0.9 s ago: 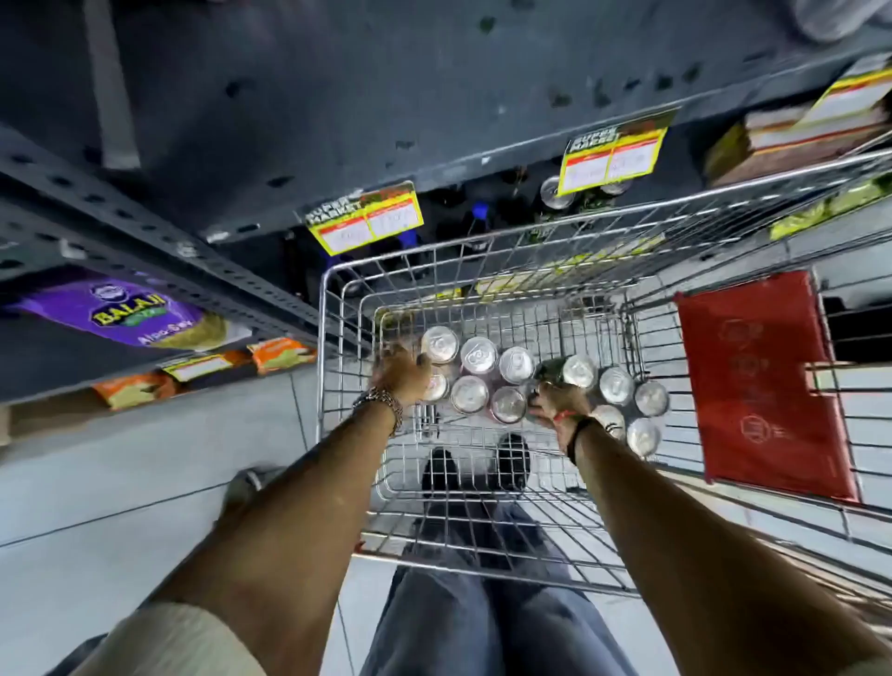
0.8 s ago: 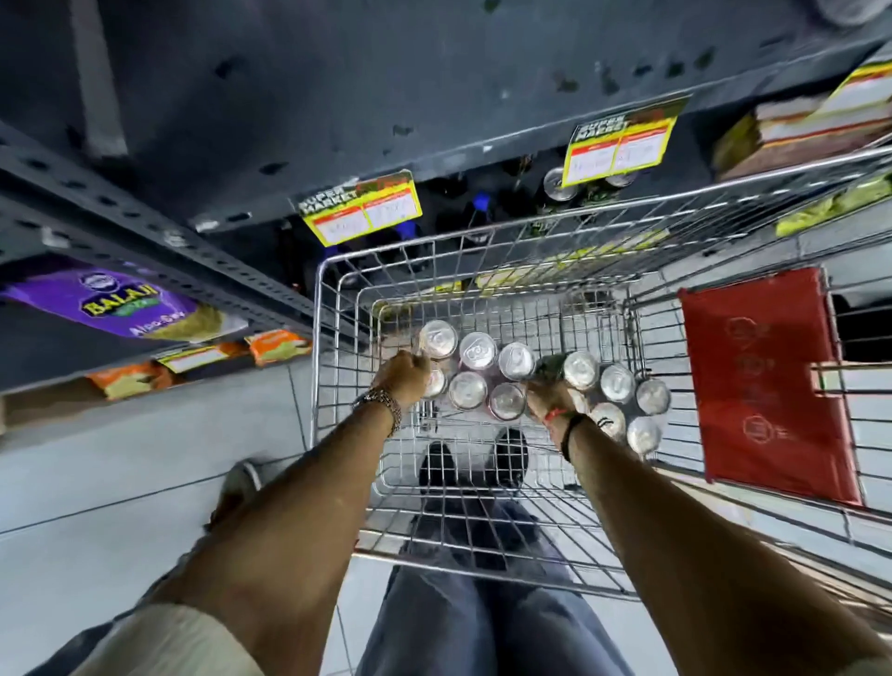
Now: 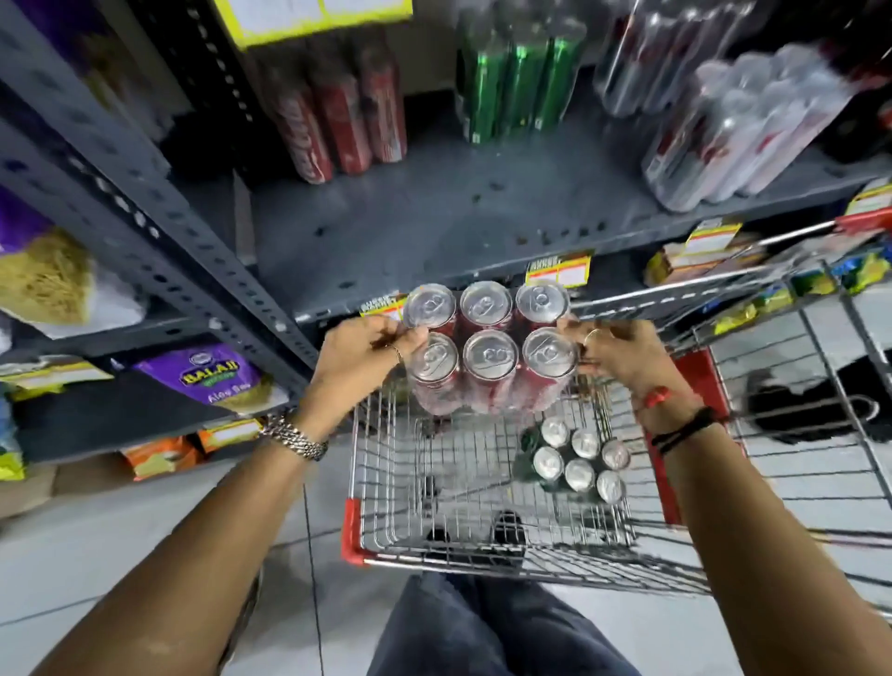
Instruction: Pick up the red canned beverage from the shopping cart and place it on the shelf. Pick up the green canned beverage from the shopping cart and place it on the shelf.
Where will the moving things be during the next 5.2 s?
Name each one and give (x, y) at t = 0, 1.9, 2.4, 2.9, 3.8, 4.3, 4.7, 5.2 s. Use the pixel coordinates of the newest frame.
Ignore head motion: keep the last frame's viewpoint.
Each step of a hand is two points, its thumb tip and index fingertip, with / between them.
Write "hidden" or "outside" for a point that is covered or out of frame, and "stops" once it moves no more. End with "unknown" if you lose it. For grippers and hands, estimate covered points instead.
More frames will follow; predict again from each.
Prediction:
six-pack of red cans: (488, 348) (351, 217) stops
six-pack of green cans: (574, 460) (580, 453) (574, 451) (635, 299) (558, 129) (554, 134) (570, 156) (572, 159)
left hand: (428, 330)/(420, 344) (552, 444)/(544, 446) (546, 446)/(536, 450) (586, 299)/(584, 295) (536, 110)/(525, 138) (547, 182)/(494, 153) (561, 210)/(511, 174) (559, 214)/(508, 179)

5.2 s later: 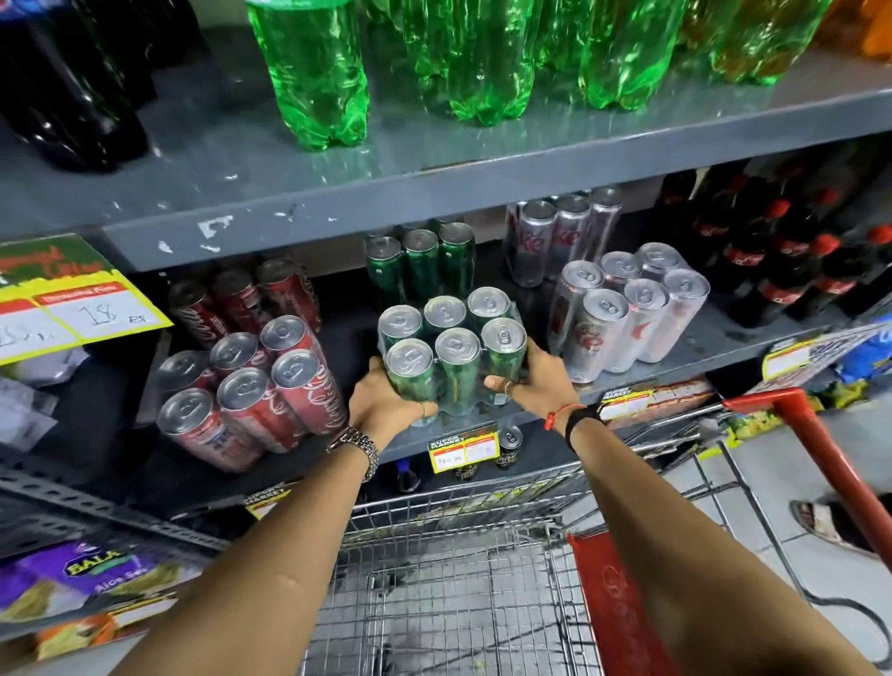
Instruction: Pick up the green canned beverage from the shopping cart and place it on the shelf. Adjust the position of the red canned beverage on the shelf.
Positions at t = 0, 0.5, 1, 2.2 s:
six-pack of red cans: (251, 397) (251, 397) (291, 383) (291, 395)
left hand: (440, 406)/(395, 369) (331, 454)/(329, 441) (228, 457)/(198, 432) (214, 466)/(178, 420)
right hand: (483, 380)/(508, 346) (473, 432)/(477, 429) (288, 424)/(315, 375) (275, 444)/(311, 400)

